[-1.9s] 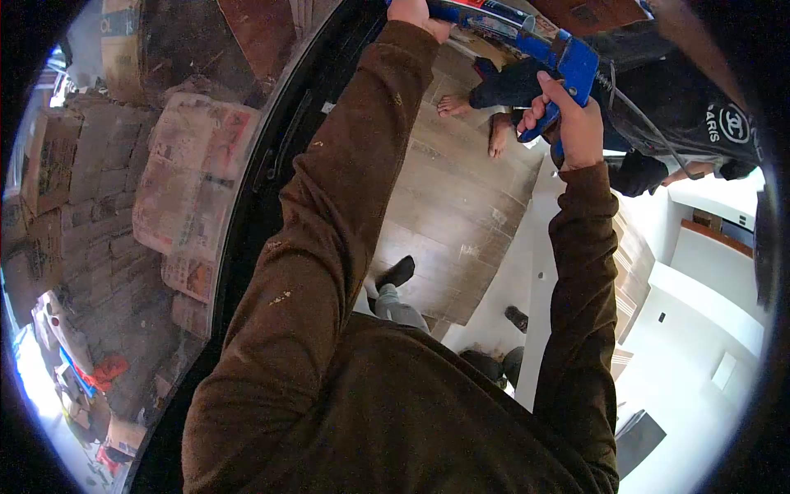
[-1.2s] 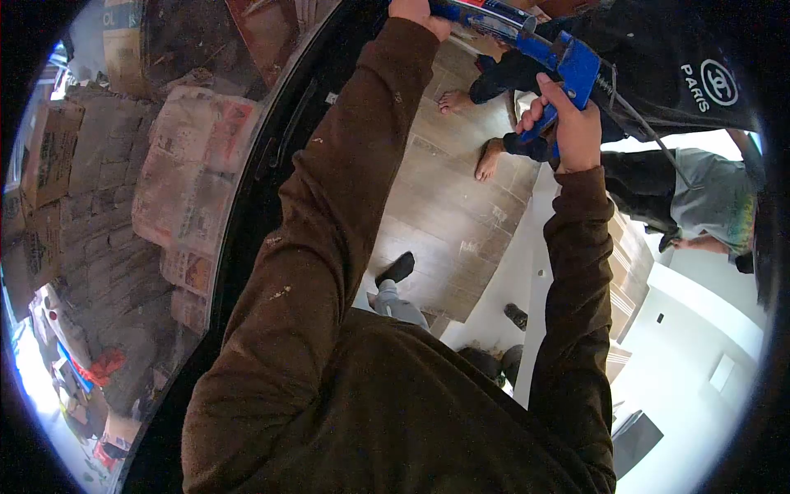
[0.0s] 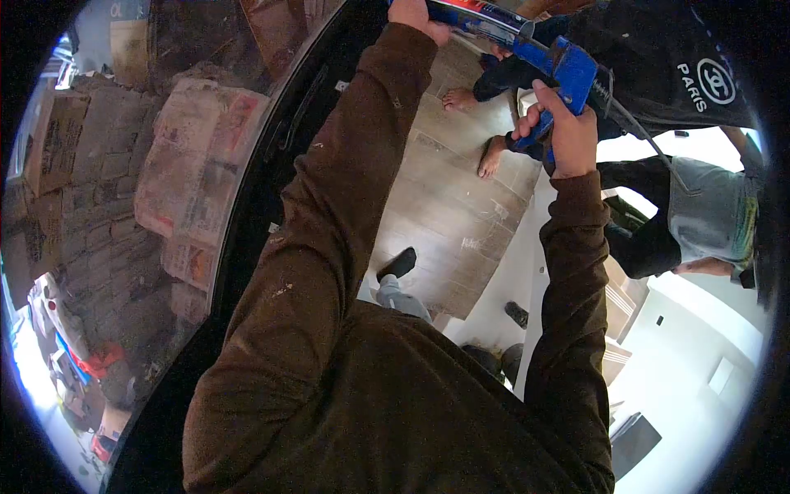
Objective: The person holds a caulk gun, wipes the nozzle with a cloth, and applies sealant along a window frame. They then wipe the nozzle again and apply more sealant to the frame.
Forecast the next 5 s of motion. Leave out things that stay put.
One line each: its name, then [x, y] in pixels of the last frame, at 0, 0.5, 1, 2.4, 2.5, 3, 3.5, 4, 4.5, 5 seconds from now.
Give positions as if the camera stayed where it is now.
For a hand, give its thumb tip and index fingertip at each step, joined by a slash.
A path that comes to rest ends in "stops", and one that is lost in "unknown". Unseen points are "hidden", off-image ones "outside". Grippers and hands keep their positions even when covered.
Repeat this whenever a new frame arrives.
blue caulk gun with sealant cartridge: [516, 37] [514, 41] [513, 46] [503, 65] [503, 67] [503, 75] [495, 84] [479, 107] [470, 125] [464, 144]
left hand: outside outside outside [400, 3]/[408, 16] [399, 3]/[409, 16] [394, 10]/[399, 23] [384, 20]/[390, 34] [374, 35]/[395, 38] [364, 48]/[387, 49] [357, 59]/[382, 62]
right hand: [536, 84]/[541, 104] [535, 91]/[538, 112] [535, 99]/[540, 121] [524, 131]/[524, 149] [523, 134]/[523, 152] [524, 147]/[522, 169] [511, 170]/[512, 182] [495, 201]/[484, 218] [480, 223]/[479, 250] [470, 246]/[463, 255]

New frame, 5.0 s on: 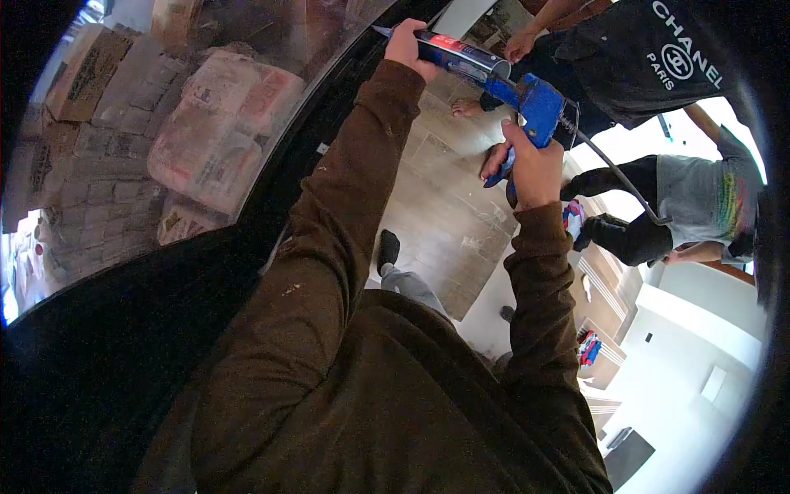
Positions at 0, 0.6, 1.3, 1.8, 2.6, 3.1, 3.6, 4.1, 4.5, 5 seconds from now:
blue caulk gun with sealant cartridge: [494, 73] [490, 80] [483, 94] [479, 101] [470, 120] [467, 133] [463, 144] [453, 157] [447, 167] [437, 185]
left hand: [418, 22]/[433, 29] [414, 27]/[425, 34] [406, 37]/[420, 45] [400, 41]/[416, 51] [393, 56]/[398, 62] [386, 65]/[398, 72] [380, 76]/[383, 82] [372, 88]/[375, 94] [359, 93]/[384, 100] [351, 107]/[377, 113]
right hand: [506, 120]/[500, 135] [499, 134]/[497, 157] [492, 151]/[483, 177] [486, 162]/[481, 188] [477, 185]/[473, 200] [472, 200]/[470, 220] [472, 214]/[472, 236] [460, 230]/[459, 253] [452, 242]/[452, 263] [445, 257]/[445, 283]

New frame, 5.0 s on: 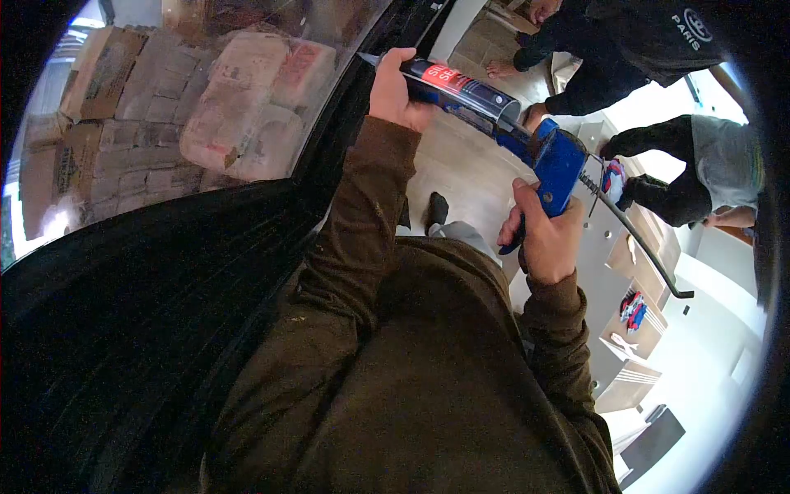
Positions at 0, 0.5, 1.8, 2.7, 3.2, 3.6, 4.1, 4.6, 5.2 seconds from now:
blue caulk gun with sealant cartridge: [501, 115] [497, 126] [529, 160] [602, 110] [631, 144] [636, 194] [646, 237] [641, 264] [637, 277]
left hand: [405, 49]/[430, 55] [401, 60]/[422, 66] [454, 150]/[461, 148] [594, 101]/[581, 93] [629, 138]/[606, 118] [586, 145]/[565, 138] [608, 178]/[589, 171] [608, 197]/[589, 192] [604, 193]/[595, 191]
right hand: [518, 181]/[519, 208] [512, 195]/[515, 216] [586, 192]/[558, 180] [611, 138]/[593, 86] [619, 155]/[623, 136] [622, 198]/[629, 194] [634, 238]/[644, 232] [631, 263]/[638, 261] [631, 277]/[639, 277]

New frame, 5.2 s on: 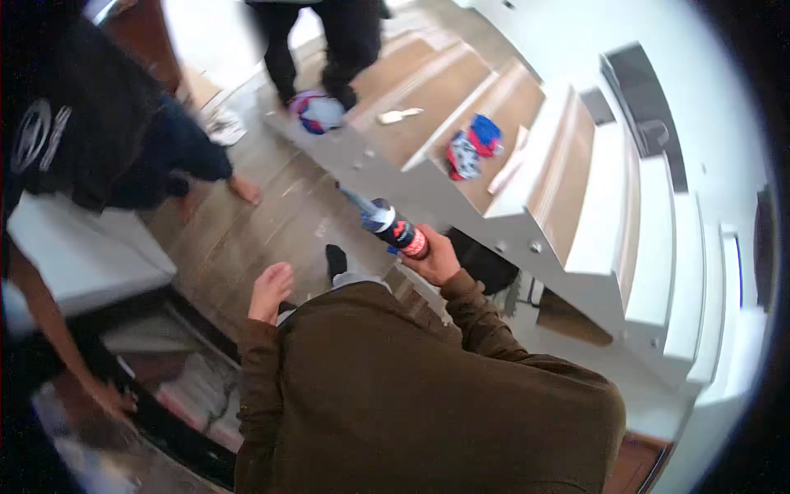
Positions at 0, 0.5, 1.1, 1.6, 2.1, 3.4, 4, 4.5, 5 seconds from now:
blue caulk gun with sealant cartridge: [409, 241] [484, 251] [480, 234] [474, 230] [476, 228] [484, 235] [369, 212] [278, 377] [248, 425]
left hand: [289, 269]/[290, 264] [420, 175]/[423, 173] [447, 169]/[450, 173] [446, 170]/[447, 172] [449, 162]/[452, 169] [454, 161]/[449, 170] [347, 208]/[349, 208] [270, 443]/[261, 414] [267, 481]/[249, 459]
right hand: [404, 257]/[412, 233] [472, 259]/[485, 255] [473, 244]/[485, 241] [469, 241]/[478, 237] [470, 237]/[478, 234] [480, 249]/[493, 242] [385, 224]/[378, 200] [372, 295]/[356, 297] [222, 384]/[173, 412]

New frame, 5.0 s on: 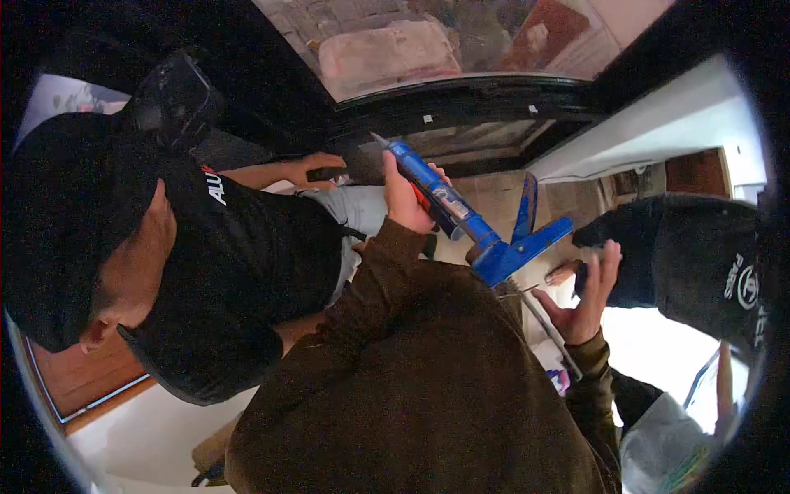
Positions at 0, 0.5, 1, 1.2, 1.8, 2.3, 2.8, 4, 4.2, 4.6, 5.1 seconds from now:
blue caulk gun with sealant cartridge: [464, 220] [468, 192] [453, 194] [448, 192] [442, 197] [438, 200] stops
left hand: [383, 152]/[424, 163] [371, 135]/[417, 141] [367, 128]/[411, 140] [373, 123]/[414, 141] [377, 121]/[415, 143] [375, 121]/[410, 142] [376, 121]/[407, 143] [380, 122]/[410, 143] stops
right hand: [543, 288]/[596, 255] [534, 210]/[520, 187] [515, 216]/[512, 201] [506, 225]/[504, 210] [497, 234]/[495, 218] [491, 235]/[490, 220] [486, 234]/[486, 220] [485, 237]/[491, 227] stops

